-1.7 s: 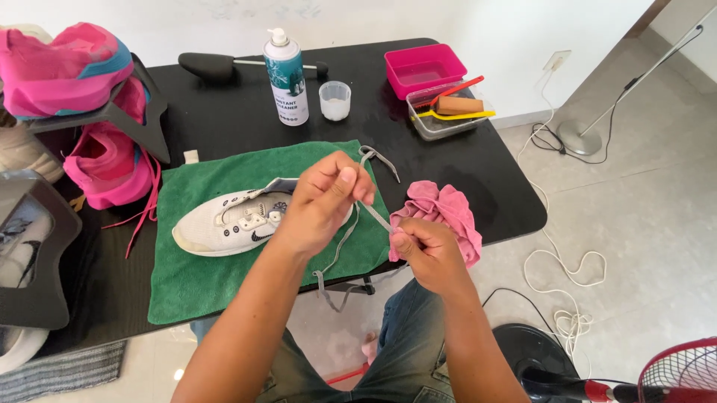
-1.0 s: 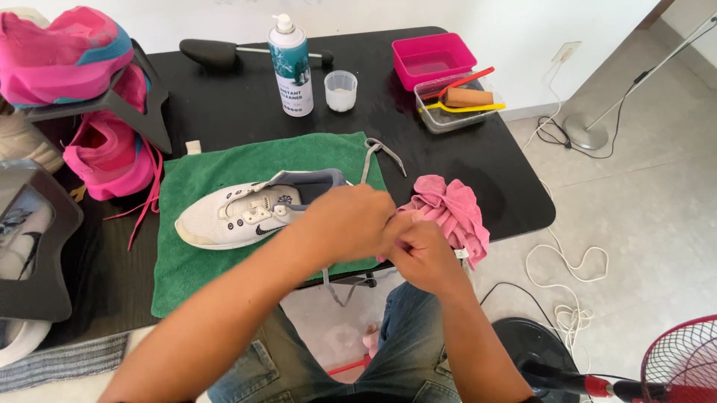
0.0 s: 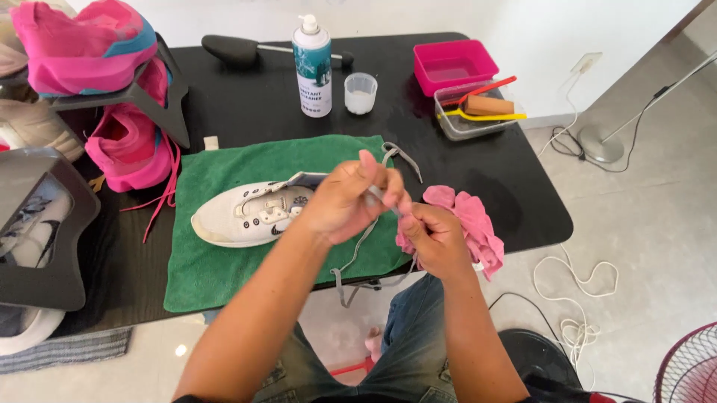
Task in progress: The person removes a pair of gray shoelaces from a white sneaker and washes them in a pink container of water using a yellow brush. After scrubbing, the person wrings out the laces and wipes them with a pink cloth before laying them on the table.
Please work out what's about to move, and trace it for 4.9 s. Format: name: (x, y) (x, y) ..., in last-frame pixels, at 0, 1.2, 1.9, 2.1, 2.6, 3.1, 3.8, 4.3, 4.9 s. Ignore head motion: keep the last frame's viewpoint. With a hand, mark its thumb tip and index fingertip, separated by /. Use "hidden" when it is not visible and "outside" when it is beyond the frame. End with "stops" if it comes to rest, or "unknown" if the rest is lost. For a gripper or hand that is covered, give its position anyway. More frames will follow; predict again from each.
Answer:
gray shoelace: (347, 300) (344, 310) (377, 285) (393, 277) (391, 198) (388, 216) (419, 195) (365, 138) (346, 121)
pink cloth: (466, 222) (455, 225) (467, 229) (469, 231) (464, 228) (462, 230) (436, 187) (382, 137) (367, 135)
left hand: (372, 142)/(368, 197) (401, 219)/(372, 242) (408, 205)/(388, 220) (409, 193)/(391, 208) (373, 149)/(382, 171) (394, 153)/(383, 183) (412, 92)/(391, 108) (325, 32)/(329, 76) outside/(242, 22)
right hand: (404, 218)/(410, 240) (386, 235)/(392, 256) (415, 219)/(416, 242) (416, 214)/(417, 238) (416, 223)/(416, 246) (398, 217)/(400, 240) (412, 115)/(421, 141) (330, 66)/(346, 86) (323, 64)/(337, 86)

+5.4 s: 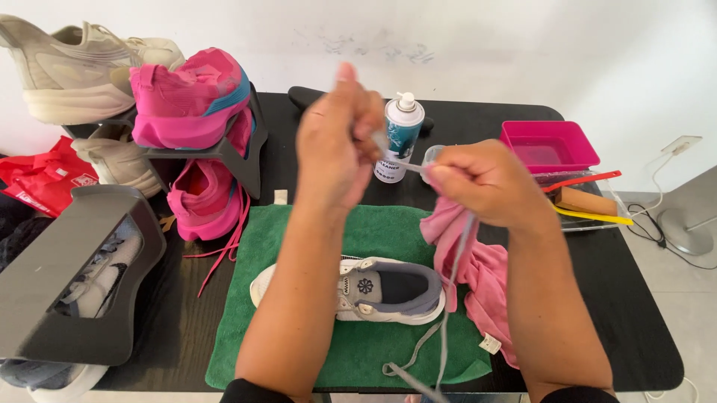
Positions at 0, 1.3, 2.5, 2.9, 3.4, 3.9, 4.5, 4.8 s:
gray shoelace: (459, 249) (502, 226) (396, 136) (444, 141) (426, 141) (372, 143) (412, 170) (410, 164)
pink cloth: (470, 263) (488, 263) (471, 266) (477, 263) (477, 263) (481, 270) (470, 263) (476, 260)
left hand: (347, 70)/(351, 129) (452, 154)/(439, 171) (315, 74)/(368, 99) (428, 116)/(422, 138) (455, 147)/(426, 172) (310, 70)/(324, 97) (409, 106)/(377, 144) (374, 100)/(356, 135)
right hand: (432, 172)/(461, 190) (503, 154)/(508, 181) (447, 161)/(447, 185) (469, 149)/(472, 179) (453, 164)/(465, 192) (433, 183)/(456, 201) (437, 171)/(459, 194) (458, 170)/(466, 191)

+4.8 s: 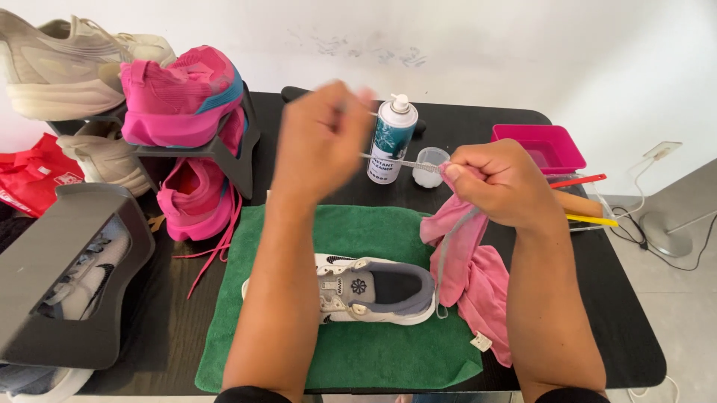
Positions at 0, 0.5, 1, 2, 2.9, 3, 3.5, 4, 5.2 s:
gray shoelace: (406, 163) (446, 169) (386, 134) (334, 152) (410, 170) (406, 169) (406, 122) (430, 137) (408, 134)
pink cloth: (470, 260) (474, 261) (471, 267) (458, 268) (473, 259) (474, 258) (475, 260) (473, 260) (466, 257)
left hand: (371, 99)/(353, 134) (441, 170)/(402, 189) (330, 86)/(324, 130) (247, 73)/(260, 91) (438, 171)/(405, 182) (430, 170)/(398, 179) (381, 113)/(368, 138) (446, 158)/(431, 173) (438, 127)/(431, 138)
right hand: (453, 171)/(460, 191) (461, 166)/(466, 191) (452, 179)/(472, 201) (403, 193)/(431, 212) (455, 170)/(462, 195) (449, 174)/(460, 198) (463, 170)/(476, 193) (458, 167)/(464, 190) (456, 152)/(460, 180)

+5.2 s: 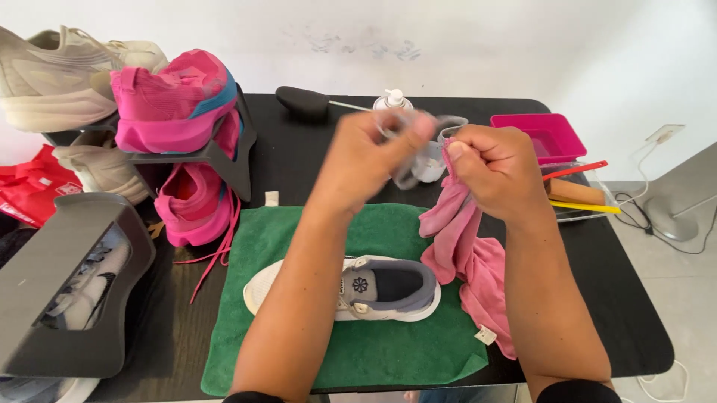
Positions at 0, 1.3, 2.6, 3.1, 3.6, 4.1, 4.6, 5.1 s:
gray shoelace: (406, 129) (341, 91) (421, 184) (410, 107) (373, 100) (310, 82) (285, 80) (439, 186)
left hand: (435, 121)/(429, 132) (329, 70)/(325, 77) (433, 125)/(420, 172) (439, 121)/(431, 136) (401, 98)/(399, 107) (335, 71)/(338, 82) (277, 59)/(276, 65) (462, 135)/(458, 186)
right hand: (455, 145)/(460, 174) (430, 165)/(442, 188) (452, 139)/(459, 166) (442, 136)/(445, 167) (430, 144)/(439, 174) (419, 165)/(436, 190) (440, 171)/(455, 191) (472, 134)/(479, 167)

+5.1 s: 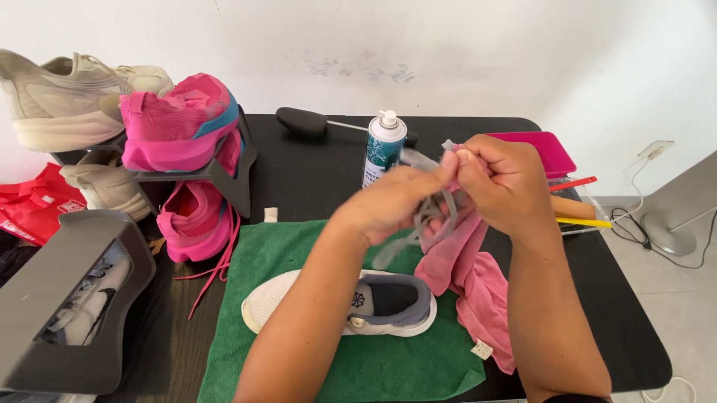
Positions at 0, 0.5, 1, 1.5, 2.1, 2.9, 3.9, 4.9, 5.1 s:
gray shoelace: (431, 201) (404, 161) (346, 122) (340, 118) (331, 125) (394, 186) outside outside outside
pink cloth: (466, 264) (463, 264) (466, 267) (469, 268) (471, 269) (500, 279) (585, 355) stops
white sneaker with black swoosh: (358, 303) (358, 303) (358, 303) (358, 303) (358, 303) (358, 303) (358, 303) (323, 332) (328, 318)
left hand: (452, 154)/(450, 202) (433, 141)/(428, 159) (370, 106)/(375, 115) (350, 101)/(357, 109) (318, 95)/(332, 104) (395, 141)/(403, 150) outside outside outside
right hand: (462, 153)/(469, 184) (443, 160)/(451, 190) (433, 174)/(441, 200) (433, 177)/(433, 202) (466, 189)/(461, 211) (516, 310)/(527, 293) outside/(439, 399) (341, 344)/(373, 332) (350, 302)/(382, 296)

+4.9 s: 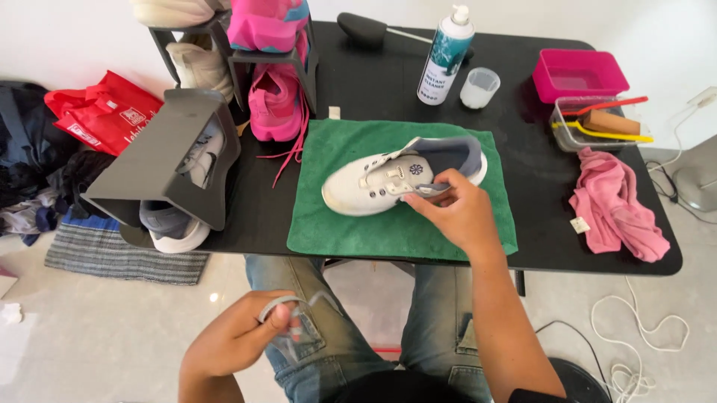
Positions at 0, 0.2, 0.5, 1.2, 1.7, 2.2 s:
gray shoelace: (286, 302) (287, 302) (289, 303) (344, 281) (478, 175) (471, 168)
white sneaker with black swoosh: (401, 176) (402, 173) (398, 160) (406, 162) stops
left hand: (285, 307)/(292, 337) (291, 306)/(292, 336) (289, 311)/(301, 338) (344, 308)/(348, 324) (364, 87)/(343, 109) (316, 99)/(305, 131)
right hand: (406, 198)/(431, 194) (415, 168)/(442, 166) (406, 132)/(418, 128) (436, 296)/(435, 306) outside/(682, 119) outside

